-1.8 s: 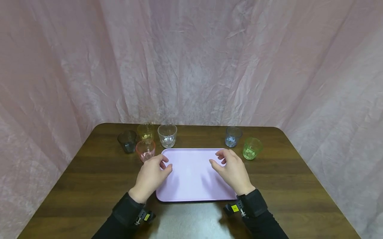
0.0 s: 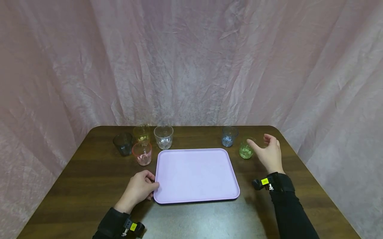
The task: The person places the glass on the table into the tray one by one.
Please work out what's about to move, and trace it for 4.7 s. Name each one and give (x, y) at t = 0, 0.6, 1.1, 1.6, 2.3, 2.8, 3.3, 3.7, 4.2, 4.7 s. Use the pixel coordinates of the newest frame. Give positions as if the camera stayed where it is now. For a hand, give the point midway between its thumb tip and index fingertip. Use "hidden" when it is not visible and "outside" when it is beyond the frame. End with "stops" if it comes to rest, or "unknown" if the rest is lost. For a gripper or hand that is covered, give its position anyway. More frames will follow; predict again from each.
green glass: (247, 149) (248, 147) (248, 147) (248, 147) (247, 143) (246, 137) (242, 133) (235, 132) (223, 134) (212, 137)
right hand: (255, 138) (247, 145) (246, 146) (246, 146) (246, 142) (244, 136) (239, 132) (232, 131) (220, 134) (209, 137)

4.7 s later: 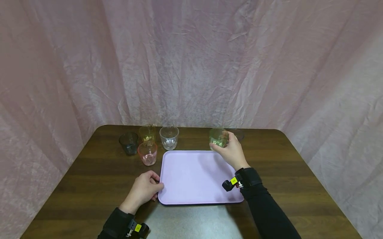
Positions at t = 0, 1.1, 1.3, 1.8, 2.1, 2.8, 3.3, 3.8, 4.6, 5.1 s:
green glass: (218, 139) (200, 141) (196, 142) (190, 142) (187, 144) (181, 150) (179, 152) stops
right hand: (215, 139) (197, 141) (193, 141) (187, 142) (183, 144) (178, 150) (177, 152) (177, 152) (179, 147) (186, 142)

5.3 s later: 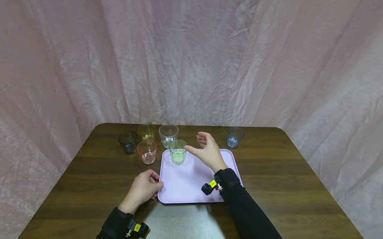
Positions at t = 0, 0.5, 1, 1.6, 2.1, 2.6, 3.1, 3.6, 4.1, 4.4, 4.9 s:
right hand: (191, 140) (205, 137) (218, 140) (228, 142) (236, 142) (239, 139) (237, 136) (236, 135) (234, 134) stops

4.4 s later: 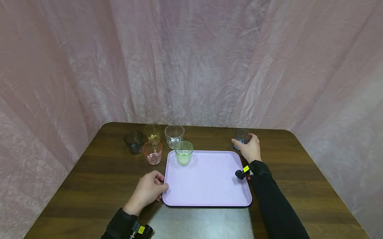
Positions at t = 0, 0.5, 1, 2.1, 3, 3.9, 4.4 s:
blue glass: (242, 138) (242, 138) (243, 137) (241, 130) (228, 131) (218, 137) (211, 142)
right hand: (240, 137) (240, 137) (240, 134) (237, 129) (224, 130) (213, 137) (208, 142)

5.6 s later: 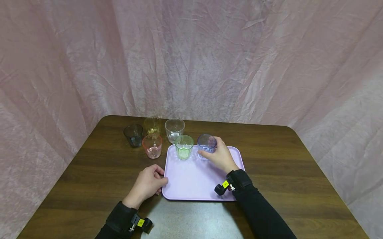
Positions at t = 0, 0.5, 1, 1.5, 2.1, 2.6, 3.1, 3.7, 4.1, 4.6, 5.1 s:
pink glass: (153, 146) (153, 146) (153, 146) (153, 146) (153, 146) (153, 146) (153, 146) (153, 144) (153, 144) (153, 144) (160, 137)
right hand: (203, 145) (203, 146) (203, 146) (203, 146) (204, 145) (208, 145) (215, 147) (221, 151) stops

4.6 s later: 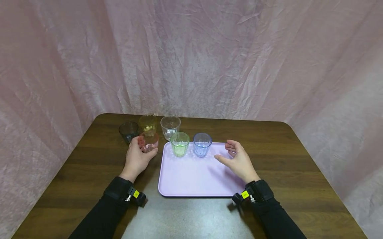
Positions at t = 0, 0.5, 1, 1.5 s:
pink glass: (149, 142) (155, 136) (168, 132) (181, 134)
left hand: (148, 143) (155, 138) (168, 135) (181, 136)
right hand: (219, 148) (219, 147) (217, 143) (215, 141)

